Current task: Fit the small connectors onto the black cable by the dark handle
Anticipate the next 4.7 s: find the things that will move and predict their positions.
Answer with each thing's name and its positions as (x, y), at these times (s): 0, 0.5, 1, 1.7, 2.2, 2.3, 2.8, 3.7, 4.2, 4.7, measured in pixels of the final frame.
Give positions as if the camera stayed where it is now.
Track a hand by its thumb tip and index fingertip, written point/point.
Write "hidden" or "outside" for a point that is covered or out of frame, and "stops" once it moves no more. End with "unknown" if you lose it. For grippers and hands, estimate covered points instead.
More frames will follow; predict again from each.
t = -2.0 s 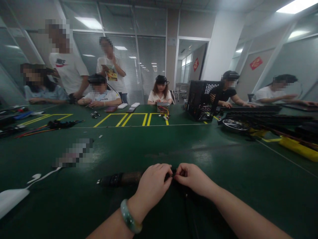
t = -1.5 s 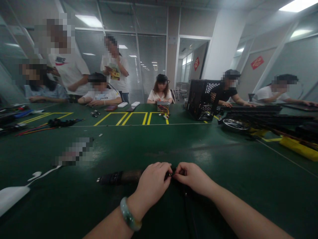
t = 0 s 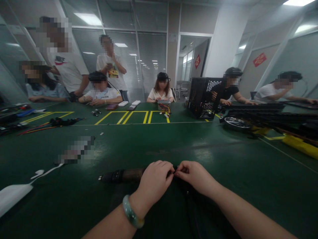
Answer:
black cable: (190, 208) (190, 208) (190, 207) (190, 206) (189, 203) (188, 202) (187, 196) hidden hidden hidden

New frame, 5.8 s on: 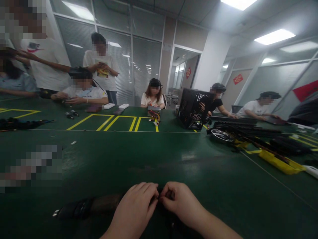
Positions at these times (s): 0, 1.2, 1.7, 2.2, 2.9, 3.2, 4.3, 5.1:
black cable: (172, 226) (172, 227) (173, 229) (173, 233) stops

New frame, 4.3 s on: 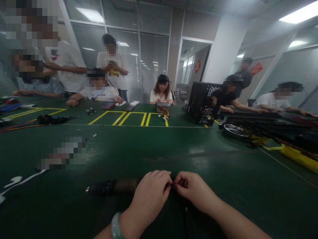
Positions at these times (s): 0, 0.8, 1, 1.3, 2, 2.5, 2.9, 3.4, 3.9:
black cable: (187, 216) (187, 216) (187, 216) (186, 216) (187, 217) (187, 217) (186, 217) (188, 224) (190, 233)
left hand: (168, 187)/(171, 186) (168, 186)/(171, 186) (168, 186)/(172, 186) (168, 186)/(171, 185) (169, 185)/(173, 185) (167, 186)/(173, 184) (167, 186)/(172, 184) (167, 186)/(170, 187) (172, 193)/(182, 179)
right hand: (177, 187)/(175, 188) (176, 189)/(174, 189) (177, 189)/(176, 191) (177, 188)/(176, 191) (177, 188)/(177, 190) (177, 188)/(177, 190) (177, 188)/(177, 190) (173, 186)/(174, 189) (174, 182)/(171, 178)

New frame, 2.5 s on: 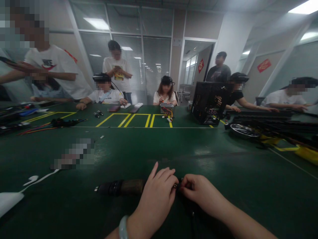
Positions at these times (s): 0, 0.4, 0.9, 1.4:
black cable: (194, 220) (193, 220) (195, 228) (198, 236)
left hand: (173, 188)/(179, 186) (173, 188)/(178, 185) (173, 188)/(175, 188) (178, 194)/(187, 180)
right hand: (183, 190)/(183, 192) (183, 190)/(183, 192) (179, 187)/(179, 191) (180, 184)/(176, 180)

